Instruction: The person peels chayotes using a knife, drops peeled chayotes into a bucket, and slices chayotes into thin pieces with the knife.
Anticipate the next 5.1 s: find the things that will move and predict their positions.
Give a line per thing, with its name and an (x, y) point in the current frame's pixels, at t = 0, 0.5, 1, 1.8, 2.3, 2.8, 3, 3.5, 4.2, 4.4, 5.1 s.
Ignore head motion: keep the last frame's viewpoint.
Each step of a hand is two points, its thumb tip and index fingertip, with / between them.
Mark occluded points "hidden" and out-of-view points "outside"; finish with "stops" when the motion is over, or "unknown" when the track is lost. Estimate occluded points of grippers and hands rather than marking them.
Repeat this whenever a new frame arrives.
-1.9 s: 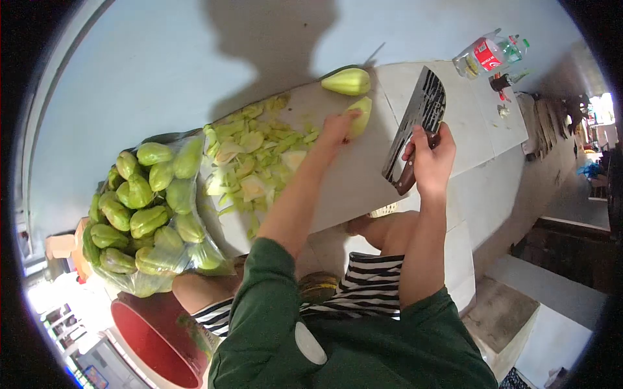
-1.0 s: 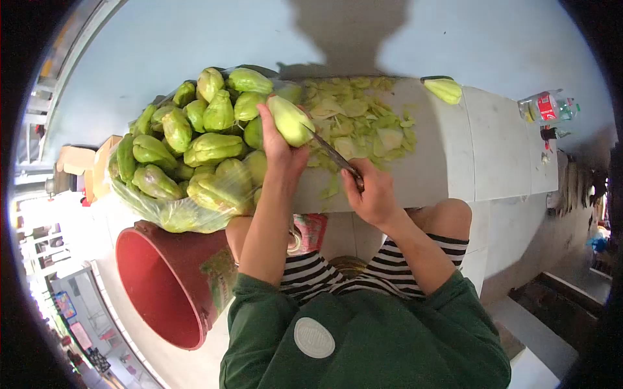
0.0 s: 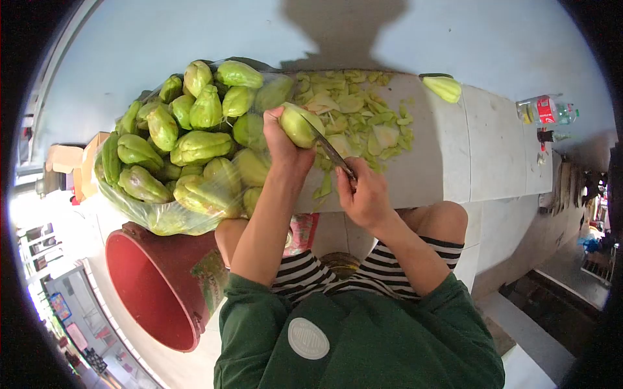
cleaver with black patterned blade: (330, 150) (333, 152) (335, 150) (340, 149) (337, 146) (336, 141) (335, 142) (332, 144) (319, 136) (321, 135) (346, 127)
peeled chayote, cut down to a half: (302, 125) (303, 125) (310, 129) (311, 135) (321, 141) (323, 143) (321, 144) (320, 146) (314, 144) (316, 145) (318, 125)
left hand: (278, 107)/(301, 107) (278, 101)/(301, 103) (285, 103)/(307, 105) (290, 99)/(298, 105) (295, 108)/(304, 113) (294, 110)/(303, 113) (293, 109)/(302, 112) (299, 114)/(307, 114) (292, 113)/(300, 114) (294, 112)/(300, 114) (325, 129)/(322, 119)
right hand: (340, 173)/(344, 165) (340, 177)/(347, 173) (339, 171)/(347, 172) (338, 172)/(349, 173) (337, 171)/(348, 167) (337, 171)/(347, 163) (335, 172)/(347, 163) (333, 175)/(344, 161) (331, 177)/(341, 162) (329, 175)/(340, 160) (351, 157)/(352, 149)

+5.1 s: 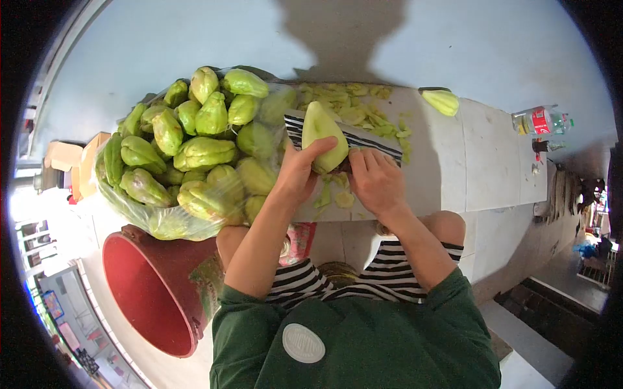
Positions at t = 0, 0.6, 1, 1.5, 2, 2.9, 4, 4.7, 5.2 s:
cleaver with black patterned blade: (350, 139) (353, 136) (355, 133) (352, 131) (359, 136) (374, 124) (345, 147) (350, 140) (352, 138)
peeled chayote, cut down to a half: (324, 136) (328, 134) (329, 134) (328, 135) (323, 142) (288, 108) (294, 117) (320, 133) (326, 137)
left hand: (332, 140)/(328, 130) (330, 138)/(326, 132) (328, 139)/(327, 139) (333, 140)/(333, 129) (325, 148)/(315, 136) (257, 89)/(290, 89) (265, 97)/(297, 95) (296, 107)/(319, 107) (305, 110)/(337, 111)
right hand: (354, 168)/(356, 160) (362, 155)/(362, 148) (367, 149)/(368, 144) (363, 152)/(363, 147) (380, 138)/(378, 133) (383, 144)/(389, 142) (358, 151)/(362, 158) (358, 142)/(362, 159) (360, 138)/(363, 155)

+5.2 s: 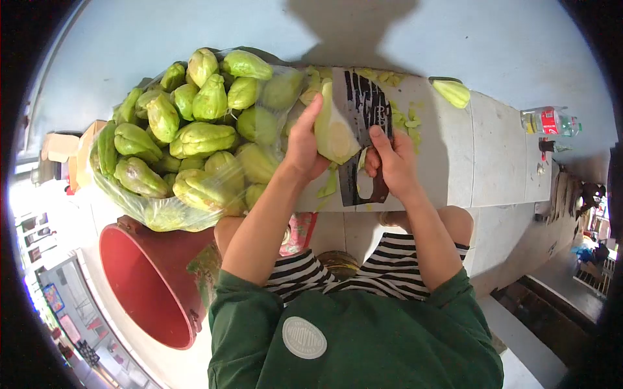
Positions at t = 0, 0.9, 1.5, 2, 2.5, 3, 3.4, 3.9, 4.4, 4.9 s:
cleaver with black patterned blade: (363, 126) (314, 153) (318, 143) (333, 132) (377, 114) (360, 133) (358, 133) (359, 131) (363, 129) (367, 126)
peeled chayote, cut down to a half: (335, 124) (281, 104) (308, 111) (328, 115) (318, 109) (304, 108) (306, 110) (313, 115) stops
left hand: (314, 94)/(348, 96) (243, 102)/(271, 80) (277, 107)/(302, 90) (308, 107)/(325, 96) (289, 84)/(329, 81) (268, 80)/(313, 77) (274, 83)/(310, 78) (289, 86)/(316, 85) (295, 91)/(323, 91) (285, 89)/(317, 88)
right hand: (373, 128)/(375, 145) (338, 184)/(339, 169) (341, 177)/(342, 165) (349, 160)/(353, 151) (382, 134)/(387, 124) (372, 139)/(375, 149) (373, 136)/(377, 149) (373, 136)/(378, 151) (375, 134)/(380, 150) (377, 133)/(379, 147)

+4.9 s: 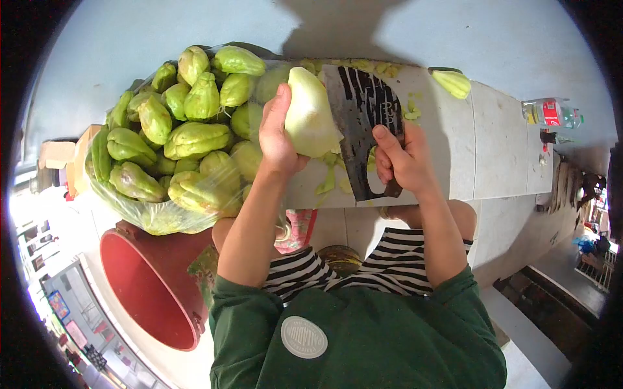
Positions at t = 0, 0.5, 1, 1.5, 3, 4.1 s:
cleaver with black patterned blade: (365, 122) (367, 120) (368, 120) (367, 118) (307, 150) (308, 150)
peeled chayote, cut down to a half: (311, 114) (319, 120) (327, 124) (330, 126) (285, 106) (300, 112)
left hand: (276, 85)/(311, 83) (287, 90)/(315, 89) (302, 90)/(329, 104) (306, 90)/(334, 107) (241, 110)/(273, 83) (257, 115)/(292, 89)
right hand: (376, 128)/(379, 143) (379, 126)/(383, 146) (378, 124)/(383, 144) (373, 125)/(375, 145) (329, 185)/(334, 169) (332, 183)/(336, 174)

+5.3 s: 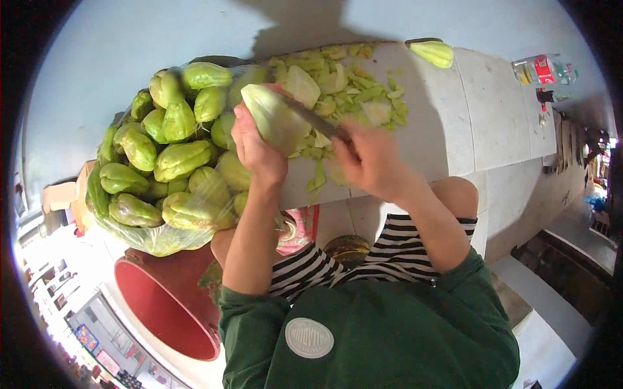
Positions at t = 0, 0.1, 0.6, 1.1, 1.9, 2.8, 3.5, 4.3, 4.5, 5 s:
cleaver with black patterned blade: (313, 119) (329, 102) (348, 91) (311, 134) (341, 90) (398, 119) (411, 128) (384, 133) (384, 133) (354, 131)
peeled chayote, cut down to a half: (275, 119) (270, 120) (261, 113) (294, 100) (247, 114) (136, 316) hidden hidden hidden hidden
peeled chayote half: (303, 86) (303, 86) (303, 86) (303, 86) (303, 86) (303, 86) (303, 86) (317, 74) (298, 93) (283, 110)
left hand: (230, 108)/(274, 89) (225, 108)/(272, 89) (219, 97)/(261, 80) (305, 123)/(292, 101) (211, 100)/(249, 79) (124, 310)/(121, 308) (154, 283)/(141, 281) (328, 84)/(309, 79) (287, 84)/(303, 79) (245, 93)/(282, 77)
right hand: (333, 140)/(339, 135) (347, 130)/(351, 120) (359, 116)/(369, 115) (343, 151)/(341, 143) (357, 113)/(364, 111) (410, 143)/(419, 144) (425, 153)/(432, 150) (398, 149)/(404, 144) (395, 142)/(397, 140) (362, 139)/(366, 143)

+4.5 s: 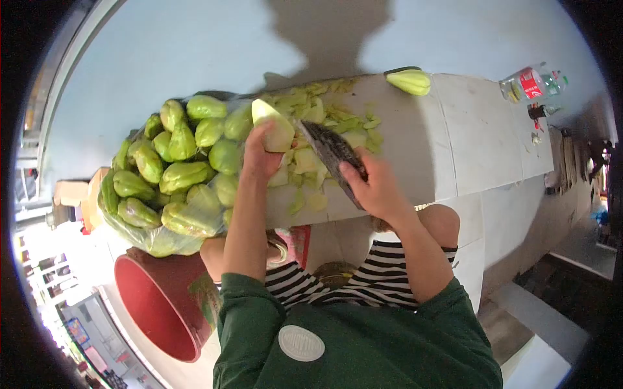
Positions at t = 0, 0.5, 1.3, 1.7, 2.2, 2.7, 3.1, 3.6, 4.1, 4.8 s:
cleaver with black patterned blade: (336, 158) (312, 157) (303, 155) (304, 147) (298, 145) (296, 143) (289, 144) (309, 135) (253, 183) (252, 187)
peeled chayote half: (274, 125) (256, 139) (256, 144) (264, 147) (271, 150) (268, 153) (266, 153) (256, 153) (219, 148) (217, 149)
left hand: (263, 118)/(279, 114) (226, 125)/(256, 113) (231, 130)/(256, 123) (242, 133)/(266, 128) (250, 133)/(274, 131) (246, 133)/(271, 128) (241, 131)/(270, 122) (239, 128)/(270, 125) (187, 155)/(207, 131) (185, 158)/(206, 131)
right hand: (344, 164)/(349, 163) (314, 163)/(324, 167) (306, 161)/(318, 172) (301, 156)/(315, 168) (297, 151)/(313, 166) (297, 145)/(312, 163) (293, 149)/(304, 159) (315, 138)/(324, 145) (278, 203)/(276, 192) (279, 205)/(276, 194)

